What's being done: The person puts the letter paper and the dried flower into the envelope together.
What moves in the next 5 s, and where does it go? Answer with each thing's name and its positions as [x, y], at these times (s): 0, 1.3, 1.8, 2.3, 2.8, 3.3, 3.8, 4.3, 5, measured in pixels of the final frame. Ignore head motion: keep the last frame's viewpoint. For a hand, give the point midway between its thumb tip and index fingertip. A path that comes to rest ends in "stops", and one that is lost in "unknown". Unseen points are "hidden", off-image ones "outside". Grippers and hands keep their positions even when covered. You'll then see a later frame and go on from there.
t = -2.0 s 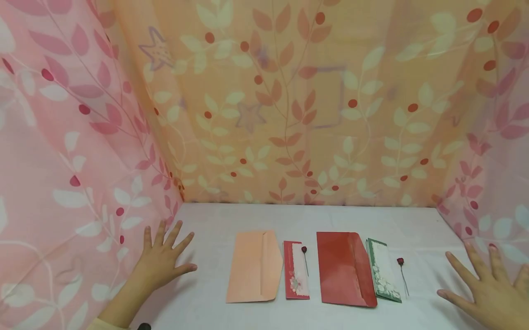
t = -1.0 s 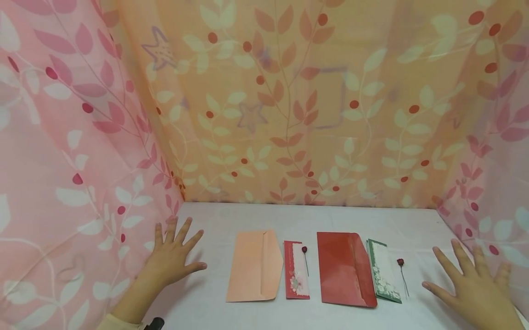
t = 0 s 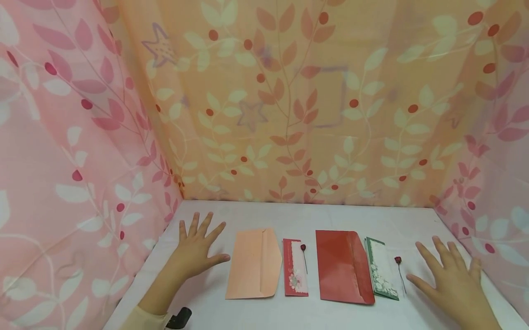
left hand: [225, 243] [259, 257] [262, 259] [260, 259] [263, 264] [262, 265] [262, 266] [261, 269] [262, 273]
right hand: [413, 262] [374, 258] [348, 257] [321, 255] [299, 256] [279, 260] [272, 265] [270, 269] [270, 274]

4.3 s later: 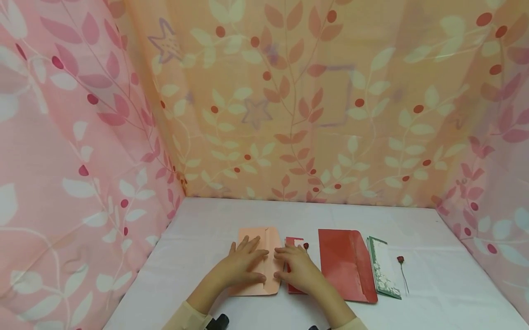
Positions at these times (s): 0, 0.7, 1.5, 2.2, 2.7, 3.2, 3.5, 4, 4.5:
dried red rose: [307, 247] [307, 247] [307, 247] [307, 247] [307, 247] [307, 247] [309, 247] [319, 248] [318, 249]
left hand: [265, 266] [265, 270] [253, 271] stops
right hand: [273, 267] [273, 272] [274, 271] [273, 267] [287, 264] [299, 267] [301, 269] [305, 270] [306, 272]

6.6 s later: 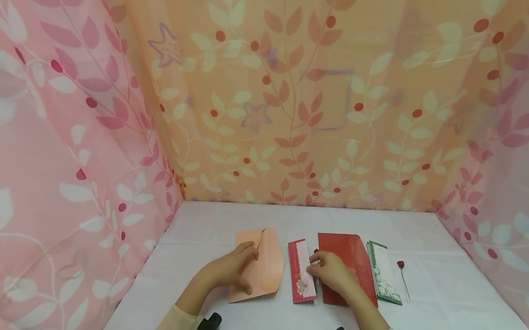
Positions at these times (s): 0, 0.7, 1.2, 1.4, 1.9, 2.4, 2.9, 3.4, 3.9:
pink floral letter paper: [303, 271] [299, 259] [287, 253] [283, 253] [277, 257] [274, 258] [271, 259] stops
right hand: [307, 267] [306, 256] [295, 251] [290, 252] [284, 257] [281, 257] [278, 257] [276, 257] [272, 252]

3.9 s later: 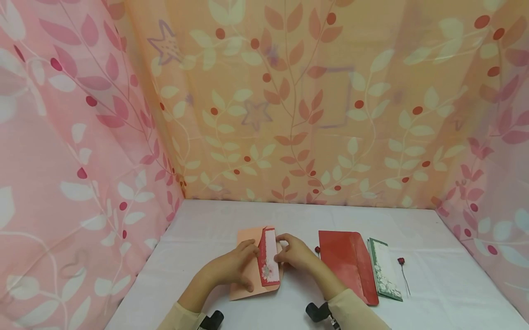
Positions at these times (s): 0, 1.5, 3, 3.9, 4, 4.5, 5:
right hand: [273, 250] [267, 251] [257, 256] [256, 257] [257, 257] [262, 257] [270, 261]

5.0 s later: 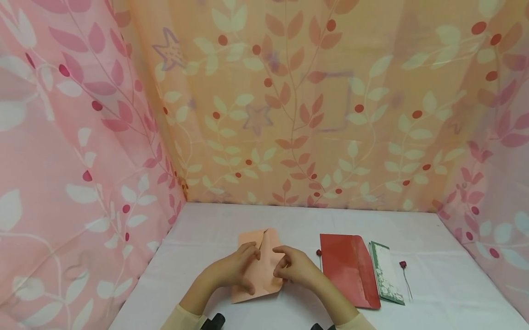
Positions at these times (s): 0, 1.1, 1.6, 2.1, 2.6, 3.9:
right hand: [272, 263] [296, 263] [314, 253] [320, 259] [320, 264] [315, 263]

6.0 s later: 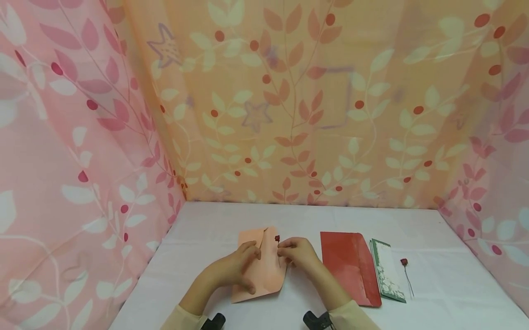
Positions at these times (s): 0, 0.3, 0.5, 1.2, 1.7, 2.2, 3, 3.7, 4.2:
dried red rose: [278, 247] [273, 248] [270, 249] [262, 250] hidden hidden hidden hidden hidden
right hand: [277, 251] [271, 253] [269, 254] [260, 257] [256, 259] stops

